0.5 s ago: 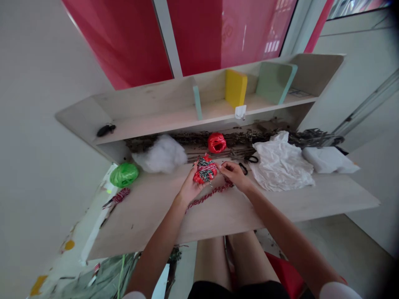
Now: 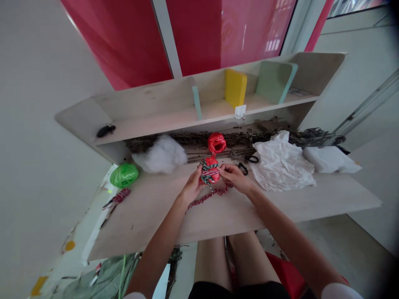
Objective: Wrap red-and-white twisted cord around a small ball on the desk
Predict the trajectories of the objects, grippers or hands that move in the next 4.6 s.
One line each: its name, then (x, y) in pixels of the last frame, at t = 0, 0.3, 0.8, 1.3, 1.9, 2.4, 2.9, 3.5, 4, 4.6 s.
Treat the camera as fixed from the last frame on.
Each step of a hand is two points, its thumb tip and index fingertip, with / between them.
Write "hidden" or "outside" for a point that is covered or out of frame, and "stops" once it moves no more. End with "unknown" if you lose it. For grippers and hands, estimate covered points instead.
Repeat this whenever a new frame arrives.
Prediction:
left hand: (202, 167)/(209, 167) (208, 169)/(211, 167) (208, 169)/(207, 165) (207, 169)/(209, 165) (211, 170)/(209, 165) (204, 166)/(208, 164) (196, 164)/(202, 161) (200, 165)/(208, 161) (204, 166)/(207, 165) (203, 166)/(206, 164)

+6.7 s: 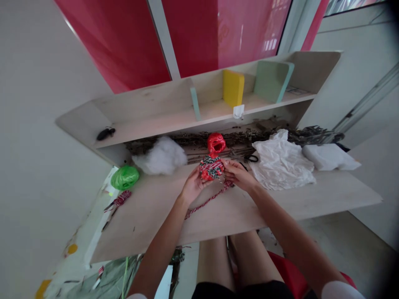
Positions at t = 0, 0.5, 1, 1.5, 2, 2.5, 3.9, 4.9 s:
left hand: (199, 168)/(205, 163) (199, 166)/(203, 162) (202, 167)/(204, 163) (202, 168)/(204, 166) (206, 170)/(208, 166) (216, 176)/(209, 163) (215, 179)/(203, 165) (210, 174)/(207, 165)
right hand: (223, 164)/(227, 170) (219, 168)/(224, 173) (221, 166)/(226, 171) (220, 166)/(224, 171) (220, 167)/(225, 173) (217, 170)/(222, 176) (221, 170)/(224, 174) (221, 166)/(226, 172)

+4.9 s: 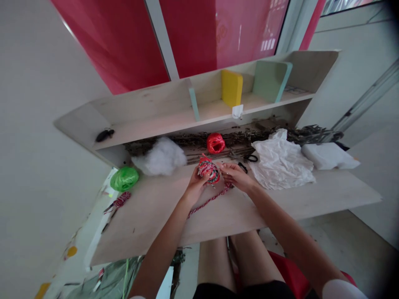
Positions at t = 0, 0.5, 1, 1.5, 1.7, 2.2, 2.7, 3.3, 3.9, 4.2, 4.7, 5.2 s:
left hand: (210, 174)/(207, 166) (203, 169)/(205, 167) (196, 166)/(200, 163) (194, 166)/(197, 163) (196, 167)/(197, 164) (194, 165)/(199, 162) (199, 166)/(208, 165) (208, 171)/(209, 168) (198, 165)/(207, 165) (196, 164)/(206, 165) (198, 166)/(206, 163) (193, 166)/(206, 164)
right hand: (220, 167)/(226, 173) (215, 169)/(222, 176) (216, 169)/(222, 174) (216, 168)/(222, 174) (221, 165)/(226, 171) (218, 166)/(224, 172) (219, 166)/(223, 173) (215, 172)/(220, 177) (214, 171)/(218, 177) (215, 171)/(217, 177) (215, 168)/(219, 175) (216, 169)/(221, 174)

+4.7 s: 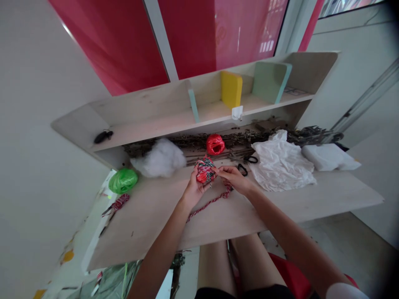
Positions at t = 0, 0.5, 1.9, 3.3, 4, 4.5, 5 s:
left hand: (197, 167)/(206, 164) (192, 168)/(206, 166) (202, 170)/(204, 167) (200, 171)/(203, 168) (203, 170)/(205, 169) (208, 172)/(204, 169) (207, 173)/(206, 168)
right hand: (215, 170)/(219, 176) (215, 170)/(220, 176) (223, 165)/(226, 171) (223, 165)/(227, 171) (223, 165)/(226, 170) (226, 163)/(229, 169) (226, 163)/(227, 165)

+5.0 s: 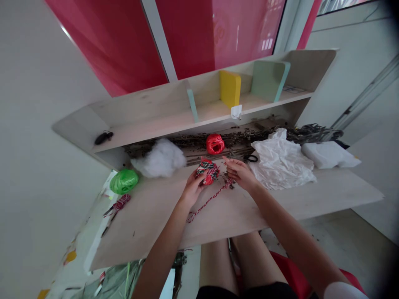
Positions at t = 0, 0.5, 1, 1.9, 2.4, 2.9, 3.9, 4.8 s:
left hand: (207, 173)/(206, 168) (205, 171)/(205, 169) (205, 173)/(207, 170) (206, 174)/(206, 171) (212, 175)/(209, 169) (213, 179)/(213, 168) (200, 169)/(201, 167) (198, 173)/(204, 169)
right hand: (226, 162)/(227, 164) (224, 162)/(228, 166) (224, 162)/(225, 166) (222, 162)/(225, 171) (215, 171)/(223, 174) (216, 173)/(222, 177) (221, 169)/(226, 175) (222, 168)/(227, 172)

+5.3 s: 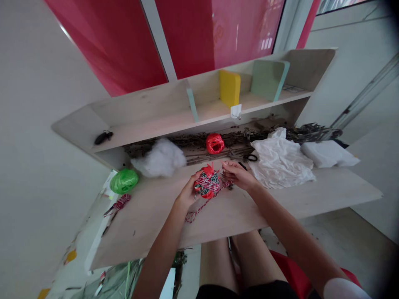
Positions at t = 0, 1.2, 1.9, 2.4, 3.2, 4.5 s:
red-and-white twisted cord: (206, 202) (214, 197) (214, 197) (211, 198) stops
left hand: (200, 173)/(206, 171) (197, 173)/(204, 171) (199, 171)/(208, 171) (204, 172)/(204, 161) (201, 170)/(202, 162) (218, 191)/(208, 173)

